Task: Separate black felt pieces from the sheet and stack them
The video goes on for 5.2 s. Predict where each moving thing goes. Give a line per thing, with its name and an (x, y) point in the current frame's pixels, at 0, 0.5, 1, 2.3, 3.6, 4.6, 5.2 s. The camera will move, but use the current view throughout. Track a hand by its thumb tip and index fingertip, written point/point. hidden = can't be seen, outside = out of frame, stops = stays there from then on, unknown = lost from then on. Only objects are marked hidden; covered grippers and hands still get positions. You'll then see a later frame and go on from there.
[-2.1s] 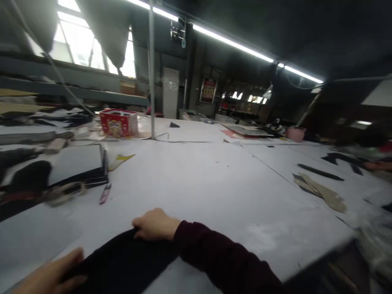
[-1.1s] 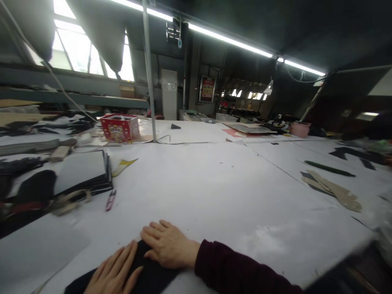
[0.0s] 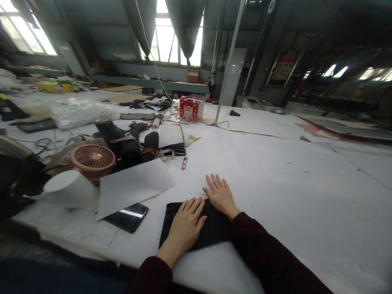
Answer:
left hand: (205, 217)/(206, 201) (205, 218)/(205, 202) (204, 219)/(198, 200) (165, 216)/(168, 202) (164, 218)/(168, 207) (169, 211)/(171, 207) (174, 223)/(177, 204)
right hand: (206, 190)/(208, 177) (194, 183)/(194, 171) (190, 190)/(192, 178) (180, 214)/(169, 204) stops

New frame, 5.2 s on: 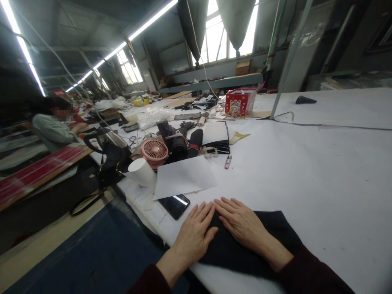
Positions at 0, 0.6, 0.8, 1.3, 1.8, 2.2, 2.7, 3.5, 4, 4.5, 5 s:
left hand: (213, 227)/(217, 206) (214, 217)/(214, 197) (228, 231)/(221, 200) (226, 234)/(222, 204) (267, 224)/(263, 204) (258, 221)/(267, 214) (265, 225)/(268, 214) (222, 234)/(222, 209) (219, 239)/(216, 214) (213, 246)/(207, 217) (213, 228)/(198, 204)
right hand: (222, 219)/(211, 205) (222, 218)/(212, 204) (222, 221)/(215, 203) (262, 229)/(262, 204) (270, 226)/(266, 205) (284, 230)/(269, 214) (296, 240)/(284, 227) (252, 238)/(252, 207) (214, 195)/(219, 205) (228, 221)/(227, 203) (236, 214)/(242, 214)

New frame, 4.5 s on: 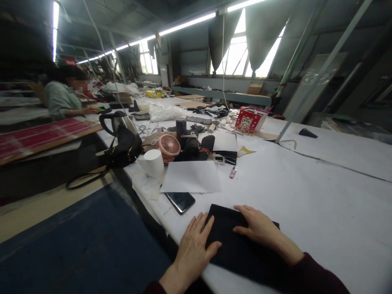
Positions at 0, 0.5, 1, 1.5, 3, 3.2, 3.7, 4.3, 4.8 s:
stack of black felt pieces: (241, 243) (248, 251) (253, 255) (253, 254) (255, 267) (260, 266) (254, 266) (248, 267) (250, 270)
left hand: (216, 245)/(214, 218) (220, 228)/(206, 204) (230, 228)/(222, 205) (230, 225)/(229, 207) (218, 231)/(230, 217) (219, 230)/(230, 217) (218, 231)/(229, 218) (240, 211)/(235, 194) (220, 226)/(235, 215)
right hand: (232, 225)/(232, 209) (242, 220)/(245, 222) (252, 223)/(249, 210) (238, 216)/(233, 209) (234, 197)/(235, 185) (243, 190)/(242, 178) (228, 204)/(228, 191) (233, 202)/(231, 189) (233, 203)/(231, 189)

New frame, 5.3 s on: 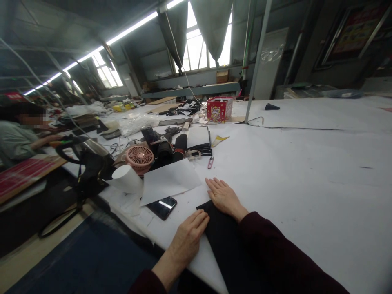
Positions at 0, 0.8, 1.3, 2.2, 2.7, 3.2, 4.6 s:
left hand: (200, 226)/(213, 217) (207, 223)/(216, 214) (210, 217)/(213, 203) (207, 208)/(207, 202) (206, 208)/(203, 196) (206, 213)/(209, 199) (202, 210)/(208, 201)

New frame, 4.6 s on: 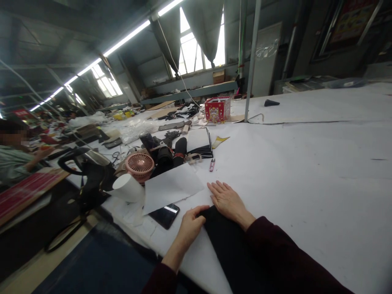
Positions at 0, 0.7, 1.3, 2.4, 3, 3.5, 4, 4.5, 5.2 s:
stack of black felt pieces: (233, 252) (234, 252) (233, 250) (226, 223) (227, 231) (227, 233) stops
left hand: (205, 216)/(211, 207) (203, 223)/(210, 208) (203, 226)/(207, 207) (221, 213)/(208, 194) (224, 224)/(218, 204) (220, 220)/(223, 207) (227, 241)/(223, 214) stops
right hand: (213, 196)/(208, 184) (213, 196)/(208, 184) (213, 196)/(208, 184) (246, 205)/(251, 209) (235, 217)/(227, 203) (239, 217)/(228, 208) (238, 226)/(230, 206) (206, 191)/(210, 179) (237, 190)/(240, 177)

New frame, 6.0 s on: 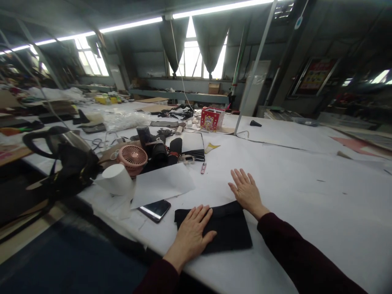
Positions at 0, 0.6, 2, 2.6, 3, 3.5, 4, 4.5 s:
stack of black felt pieces: (214, 228) (212, 228) (209, 230) (211, 230) (210, 230) (211, 229) (219, 232) (225, 240)
left hand: (216, 233)/(214, 211) (206, 206)/(208, 196) (189, 235)/(181, 212) (203, 232)/(195, 207) (198, 233)/(189, 207) (204, 238)/(197, 210) (201, 230)/(188, 200) (206, 222)/(198, 207)
right hand: (230, 185)/(230, 173) (205, 195)/(204, 184) (206, 195)/(205, 184) (206, 195)/(205, 184) (206, 195)/(205, 184) (205, 196)/(204, 186) (217, 211)/(216, 211) (226, 214)/(224, 203)

